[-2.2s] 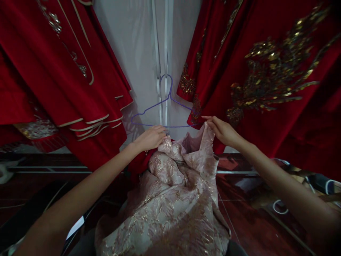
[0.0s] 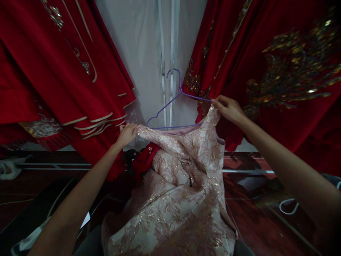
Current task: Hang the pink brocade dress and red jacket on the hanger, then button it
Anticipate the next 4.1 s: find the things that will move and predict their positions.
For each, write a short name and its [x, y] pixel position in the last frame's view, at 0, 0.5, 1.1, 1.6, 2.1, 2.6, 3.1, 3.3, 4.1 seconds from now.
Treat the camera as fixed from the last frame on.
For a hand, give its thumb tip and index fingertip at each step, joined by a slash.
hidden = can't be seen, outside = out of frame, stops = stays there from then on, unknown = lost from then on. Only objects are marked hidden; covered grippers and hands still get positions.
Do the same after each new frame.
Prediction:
red jacket with flower buttons: [144, 158] [144, 158] [145, 162] [141, 141] [165, 136] [161, 138] [166, 125] [168, 125] [173, 122]
left hand: [138, 128]/[138, 131] [149, 119]/[152, 122] [157, 149]/[153, 149] [150, 105]/[150, 110] [172, 94]/[169, 103] [167, 116]/[164, 116] [161, 119]/[162, 119] [162, 120]/[161, 119] [164, 122]/[163, 120]
right hand: [213, 101]/[213, 106] [212, 103]/[214, 108] [212, 103]/[214, 109] [211, 105]/[216, 111] [190, 112]/[194, 116] [181, 124]/[181, 124] unknown

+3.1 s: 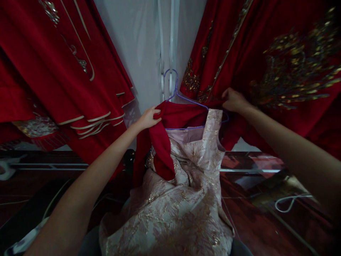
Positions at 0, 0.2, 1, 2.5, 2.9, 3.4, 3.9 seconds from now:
red jacket with flower buttons: [165, 124] [167, 125] [173, 122] [171, 121] [177, 133] stops
left hand: [160, 119]/[161, 119] [161, 119]/[160, 119] [163, 122]/[162, 119] [162, 126]/[161, 124] [176, 134]/[176, 130] [176, 134]/[175, 129] [178, 135]/[178, 133]

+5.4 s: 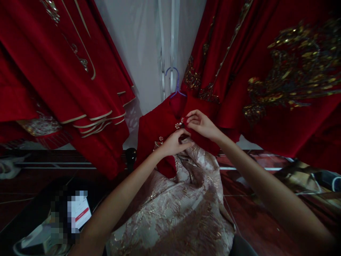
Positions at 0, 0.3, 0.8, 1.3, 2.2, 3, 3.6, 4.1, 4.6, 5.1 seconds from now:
left hand: [193, 144]/[192, 137] [202, 156]/[201, 146] [206, 165]/[209, 148] [183, 145]/[179, 134] [163, 146]/[157, 141] [162, 142]/[162, 139] [160, 145]/[162, 140] [163, 143]/[162, 140] [162, 143]/[163, 141] [164, 162]/[163, 160]
right hand: [187, 125]/[188, 117] [187, 120]/[186, 115] [190, 116]/[189, 112] [191, 125]/[190, 125] [174, 148]/[173, 146] [166, 142]/[164, 138] [169, 142]/[166, 140] [166, 141]/[163, 139] [166, 140]/[165, 138] [182, 161]/[182, 154]

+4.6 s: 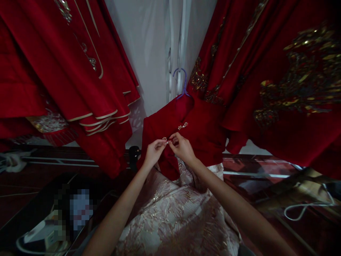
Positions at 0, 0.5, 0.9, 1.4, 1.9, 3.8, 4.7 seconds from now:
red jacket with flower buttons: [182, 134] [183, 138] stops
left hand: [167, 145]/[167, 142] [168, 164]/[167, 162] [187, 166]/[187, 157] [181, 161]/[180, 159] [182, 162]/[181, 158] [100, 181]/[88, 183] [184, 161]/[176, 152]
right hand: [171, 142]/[170, 139] [186, 164]/[186, 157] [195, 160]/[197, 155] [191, 165]/[192, 157] [188, 157]/[186, 153] [198, 158]/[195, 152] [196, 152]/[194, 150]

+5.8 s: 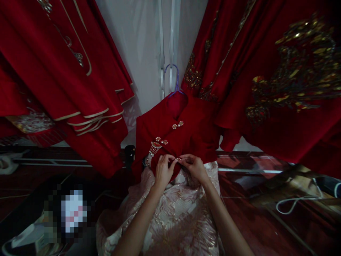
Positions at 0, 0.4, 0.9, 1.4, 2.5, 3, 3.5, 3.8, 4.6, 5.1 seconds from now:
pink brocade dress: [177, 210] [177, 210] [177, 210] [177, 210] [177, 210] [177, 210] [177, 210] [177, 210] [180, 193] [180, 193]
red jacket with flower buttons: [177, 139] [177, 139] [177, 139] [180, 140] [180, 141] [180, 141] [181, 143] [172, 114] [134, 146] [140, 145]
purple wire hanger: [177, 90] [177, 90] [177, 90] [177, 90] [177, 90] [177, 90] [177, 90] [177, 90] [177, 90] [176, 100]
left hand: [176, 160]/[175, 160] [170, 147]/[167, 145] [163, 141]/[164, 139] [181, 128]/[179, 125] [176, 124]/[174, 121] [178, 121]/[177, 121] [178, 125]/[181, 121] [156, 129]/[155, 130] [146, 113]/[141, 126] [151, 116]/[152, 113]
right hand: [180, 161]/[180, 158] [186, 160]/[185, 157] [185, 166]/[184, 161] [192, 172]/[190, 167] [177, 110]/[179, 105] [179, 95]/[178, 96] [180, 97]/[176, 99] [179, 115]/[190, 111] [207, 101]/[215, 112] [213, 104]/[212, 110]

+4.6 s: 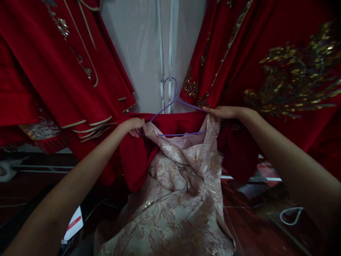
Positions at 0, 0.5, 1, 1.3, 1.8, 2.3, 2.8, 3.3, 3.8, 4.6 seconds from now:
pink brocade dress: [178, 199] [178, 199] [176, 201] [175, 201] [176, 201] [174, 201] [177, 200] [171, 196] [174, 193] [172, 192]
left hand: [147, 122]/[142, 133] [151, 124]/[152, 121] [143, 128]/[144, 126] [135, 147]/[134, 147] [178, 142]/[177, 146] [179, 143]/[181, 145] [183, 141]/[187, 145] [170, 131]/[173, 132] [137, 136]/[139, 136] [149, 123]/[152, 123]
right hand: [202, 110]/[211, 120] [208, 114]/[208, 119] [213, 111]/[215, 115] [225, 121]/[226, 125] [213, 124]/[212, 126] [237, 119]/[235, 121] [207, 112]/[209, 115] [201, 113]/[201, 119] [204, 110]/[206, 115] [204, 111]/[209, 117]

